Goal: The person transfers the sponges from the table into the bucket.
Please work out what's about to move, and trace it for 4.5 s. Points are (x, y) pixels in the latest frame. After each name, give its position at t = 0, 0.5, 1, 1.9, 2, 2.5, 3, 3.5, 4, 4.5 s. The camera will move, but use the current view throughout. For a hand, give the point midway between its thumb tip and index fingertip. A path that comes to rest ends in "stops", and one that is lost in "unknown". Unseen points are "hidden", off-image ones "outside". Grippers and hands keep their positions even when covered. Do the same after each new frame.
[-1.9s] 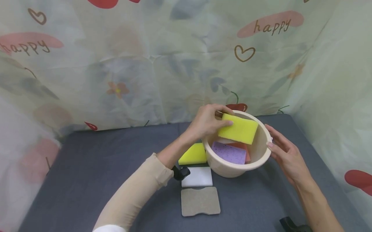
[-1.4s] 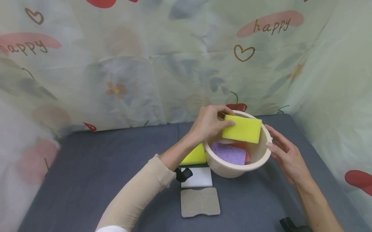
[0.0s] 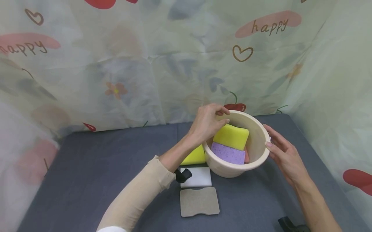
left hand: (227, 118) (220, 117) (209, 118) (192, 127) (191, 128) (185, 136) (183, 143) (184, 150) (186, 152) (187, 152)

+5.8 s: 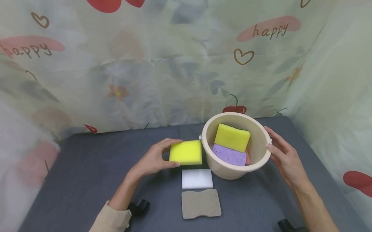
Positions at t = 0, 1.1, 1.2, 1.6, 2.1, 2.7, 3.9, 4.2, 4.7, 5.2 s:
yellow sponge with green backing: (186, 153) (182, 140) (184, 139) (193, 137) (207, 135) (225, 137) (230, 152) stops
left hand: (182, 152) (177, 138) (179, 138) (187, 135) (201, 132) (218, 133) (230, 139) (230, 138) (222, 137) (205, 138)

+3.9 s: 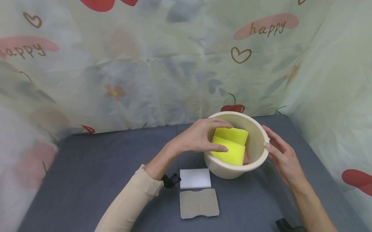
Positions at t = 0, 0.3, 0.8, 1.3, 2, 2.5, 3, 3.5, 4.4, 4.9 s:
left hand: (228, 138) (228, 138) (220, 136) (202, 138) (190, 148) (188, 158) (188, 170) (190, 175) (194, 175) (191, 171)

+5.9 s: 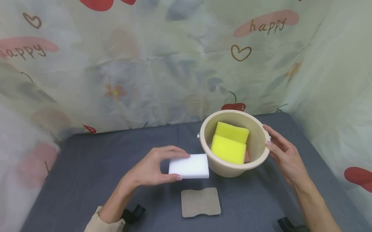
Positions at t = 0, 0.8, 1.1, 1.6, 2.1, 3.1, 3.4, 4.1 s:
white sponge: (189, 166) (193, 158) (199, 152) (208, 141) (217, 138) (236, 142) (238, 143) (234, 150)
left hand: (185, 165) (189, 158) (194, 151) (203, 140) (213, 137) (230, 141) stops

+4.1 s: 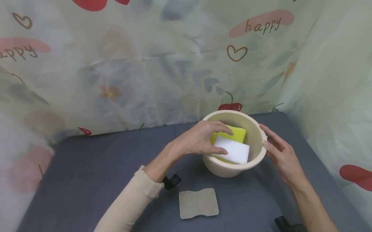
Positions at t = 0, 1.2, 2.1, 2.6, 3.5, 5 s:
left hand: (228, 143) (208, 145) (189, 163) (190, 173) (191, 195) (200, 198)

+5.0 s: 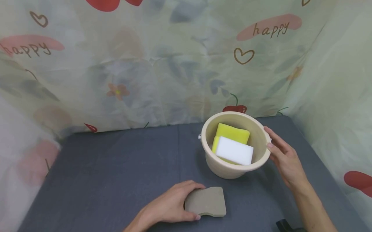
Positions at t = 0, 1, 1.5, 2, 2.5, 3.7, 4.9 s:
gray-topped contoured sponge: (205, 202) (205, 194) (209, 188) (217, 177) (220, 166) (229, 141) (239, 130)
left hand: (203, 198) (201, 189) (204, 182) (210, 172) (213, 162) (222, 140) (232, 128)

